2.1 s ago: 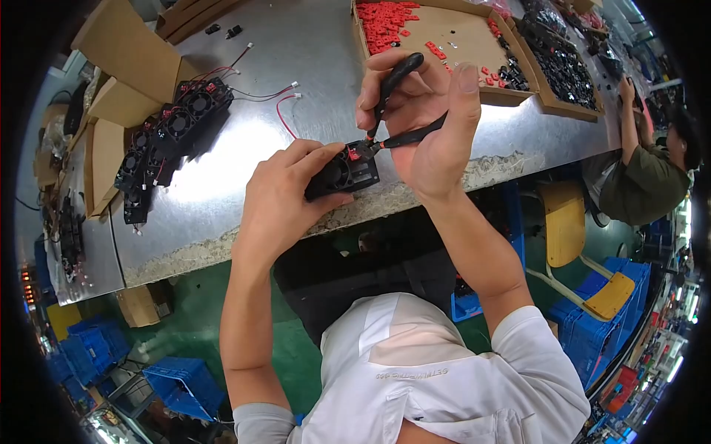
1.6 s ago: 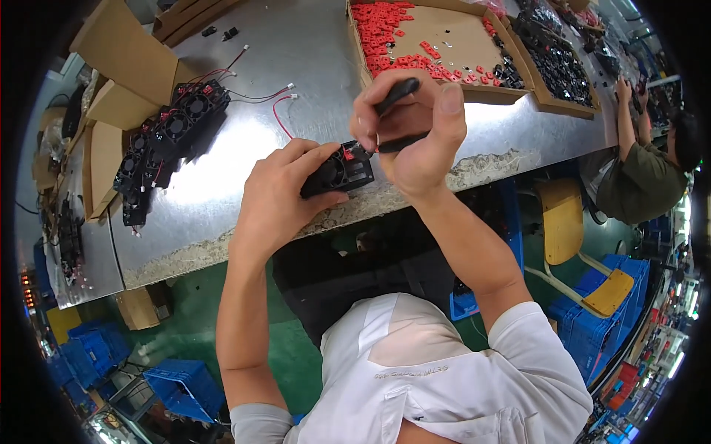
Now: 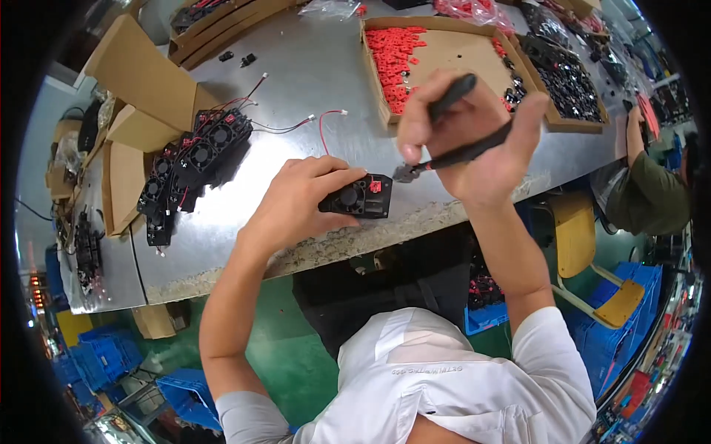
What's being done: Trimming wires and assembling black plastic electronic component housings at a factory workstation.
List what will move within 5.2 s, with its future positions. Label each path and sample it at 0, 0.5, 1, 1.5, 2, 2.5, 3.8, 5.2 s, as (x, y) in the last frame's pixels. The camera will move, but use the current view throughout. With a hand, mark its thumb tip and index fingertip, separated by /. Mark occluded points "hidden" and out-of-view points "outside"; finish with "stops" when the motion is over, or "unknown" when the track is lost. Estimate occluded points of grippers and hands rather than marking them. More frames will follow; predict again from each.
black-handled wire cutters: (444, 142) (465, 209) (396, 160) (395, 160) (387, 162) (392, 157) (402, 155) (388, 156)
black fan housing with red wire: (350, 195) (353, 205) (358, 206) stops
left hand: (349, 223)/(364, 177) (361, 230)/(357, 183) (367, 229)/(354, 185) (367, 230)/(353, 185) (365, 230)/(351, 184) (366, 230)/(348, 187) (364, 231)/(365, 182) (367, 230)/(358, 190)
right hand: (545, 101)/(406, 105) (561, 198)/(470, 166) (501, 124)/(395, 112) (489, 116)/(390, 107) (445, 117)/(372, 113) (461, 99)/(380, 99) (489, 102)/(394, 93) (466, 106)/(379, 97)

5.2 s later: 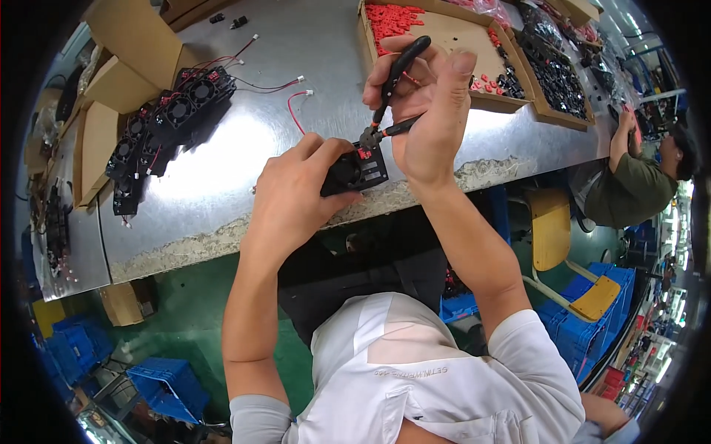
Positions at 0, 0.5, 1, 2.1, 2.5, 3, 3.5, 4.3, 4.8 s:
black-handled wire cutters: (391, 105) (390, 106) (392, 102) (416, 98) (403, 109) (402, 114) (425, 142) (427, 145) (399, 99)
right hand: (481, 59)/(384, 51) (472, 57)/(386, 52) (419, 39)/(373, 69) (450, 54)/(398, 56) (432, 49)/(393, 50) (425, 53)/(390, 65) (459, 141)/(413, 110) (456, 120)/(429, 102) (484, 41)/(403, 37)

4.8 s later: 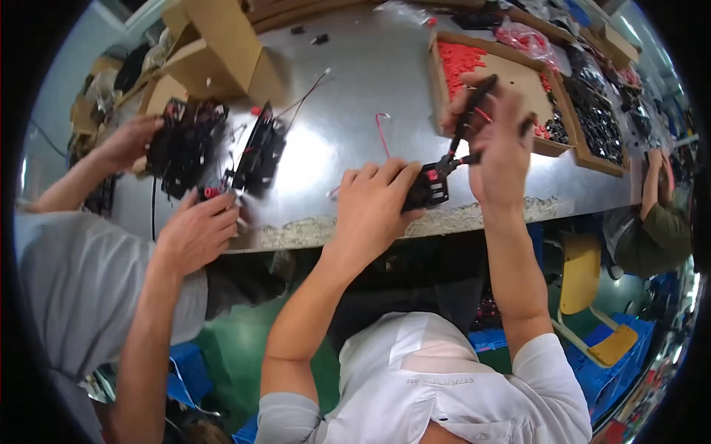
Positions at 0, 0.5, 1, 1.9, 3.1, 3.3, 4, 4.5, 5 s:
black-handled wire cutters: (467, 135) (493, 176) (484, 175) stops
black fan housing with red wire: (413, 188) (391, 181) (364, 180) (218, 112) stops
left hand: (410, 210)/(412, 167) (392, 204)/(388, 157) (378, 195)/(369, 152) (355, 175)/(347, 160) (335, 179)/(341, 168) (281, 183)/(284, 173) (267, 180)/(266, 170) (271, 178)/(270, 174) (283, 180)/(279, 176)
right hand: (535, 95)/(471, 82) (479, 182)/(485, 147) (449, 188)/(468, 144) (454, 191)/(471, 146) (453, 194)/(473, 148) (441, 196)/(458, 150) (459, 193)/(475, 148) (455, 192)/(469, 144) (451, 193)/(468, 146)

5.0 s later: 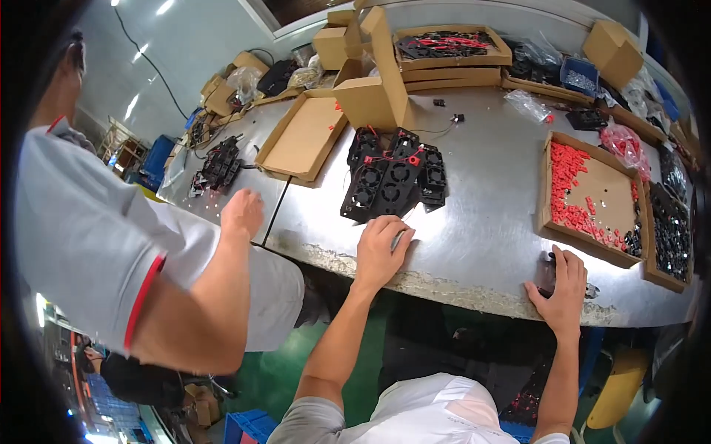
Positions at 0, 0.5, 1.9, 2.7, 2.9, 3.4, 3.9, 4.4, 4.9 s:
stack of black fan housings: (391, 178) (391, 178) (391, 178) (391, 178) (391, 178) (372, 139) (409, 139) (512, 91) (481, 82)
left hand: (409, 233)/(406, 229) (414, 235)/(410, 232) (424, 227)/(417, 229) (411, 251)/(410, 245) (385, 240)/(373, 220) (385, 193)/(369, 144) (406, 185)/(385, 163) (517, 142)/(468, 126) (502, 102)/(459, 110)
right hand: (533, 286)/(558, 249) (539, 284)/(560, 247) (559, 264)/(570, 235) (551, 291)/(561, 261) (534, 295)/(552, 253) (401, 205)/(438, 164) (423, 169)/(435, 168) (518, 122)/(510, 124) (501, 95)/(495, 92)

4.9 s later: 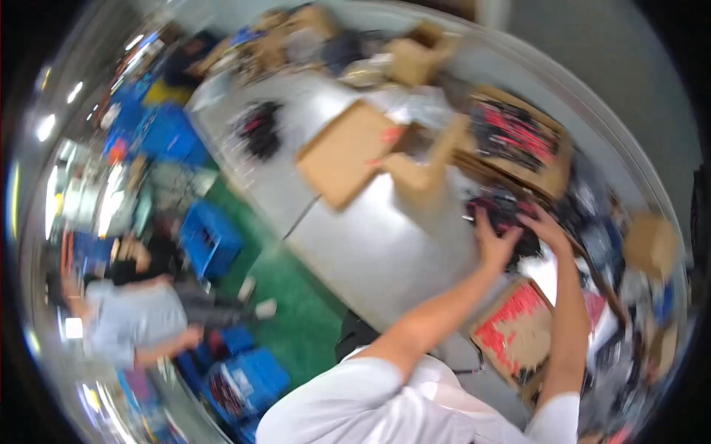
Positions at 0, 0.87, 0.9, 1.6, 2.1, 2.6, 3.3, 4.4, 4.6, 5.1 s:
stack of black fan housings: (507, 220) (486, 213) (486, 213) (486, 213) hidden hidden hidden hidden hidden hidden
left hand: (518, 228)/(484, 205) (319, 323)/(318, 321) (313, 325)/(312, 324) (287, 345)/(289, 344) (245, 303)/(247, 300) (241, 291)/(244, 291) (204, 246)/(207, 247) (217, 230)/(222, 233) (220, 218)/(227, 224) (215, 218)/(219, 222)
right hand: (523, 221)/(527, 202) (345, 285)/(347, 277) (336, 285)/(338, 277) (282, 212)/(274, 192) (245, 217)/(243, 209) (212, 219)/(212, 215) (173, 194)/(176, 197) (176, 216)/(179, 218) (204, 223)/(205, 224) (226, 244)/(222, 234)

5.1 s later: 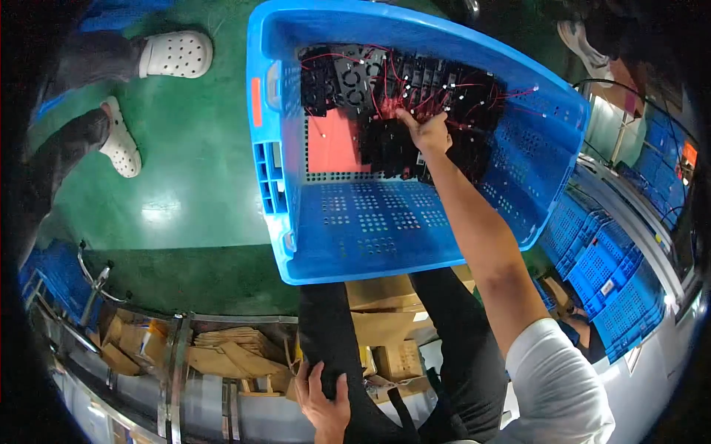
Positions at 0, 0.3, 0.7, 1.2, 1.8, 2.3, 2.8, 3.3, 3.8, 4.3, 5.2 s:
bunch of black housings with tangled red wires: (402, 147) (405, 147) (401, 149) (404, 156) (397, 164) (433, 171) (455, 191) (500, 251) (575, 393) outside outside
left hand: (338, 377)/(321, 366) (401, 175)/(368, 154) (383, 137)/(366, 129) (402, 152)/(371, 132) (396, 168)/(365, 144) (419, 180)/(383, 149) (449, 207)/(413, 169) (496, 269)/(455, 224) (535, 399)/(508, 352) outside/(502, 438) outside
right hand: (395, 113)/(442, 115) (394, 132)/(436, 120) (381, 112)/(425, 123) (408, 126)/(426, 130) (411, 116)/(416, 131) (435, 131)/(437, 138) (464, 151)/(468, 165) (514, 201)/(518, 211) (575, 330)/(566, 304) (560, 442)/(571, 395) unknown

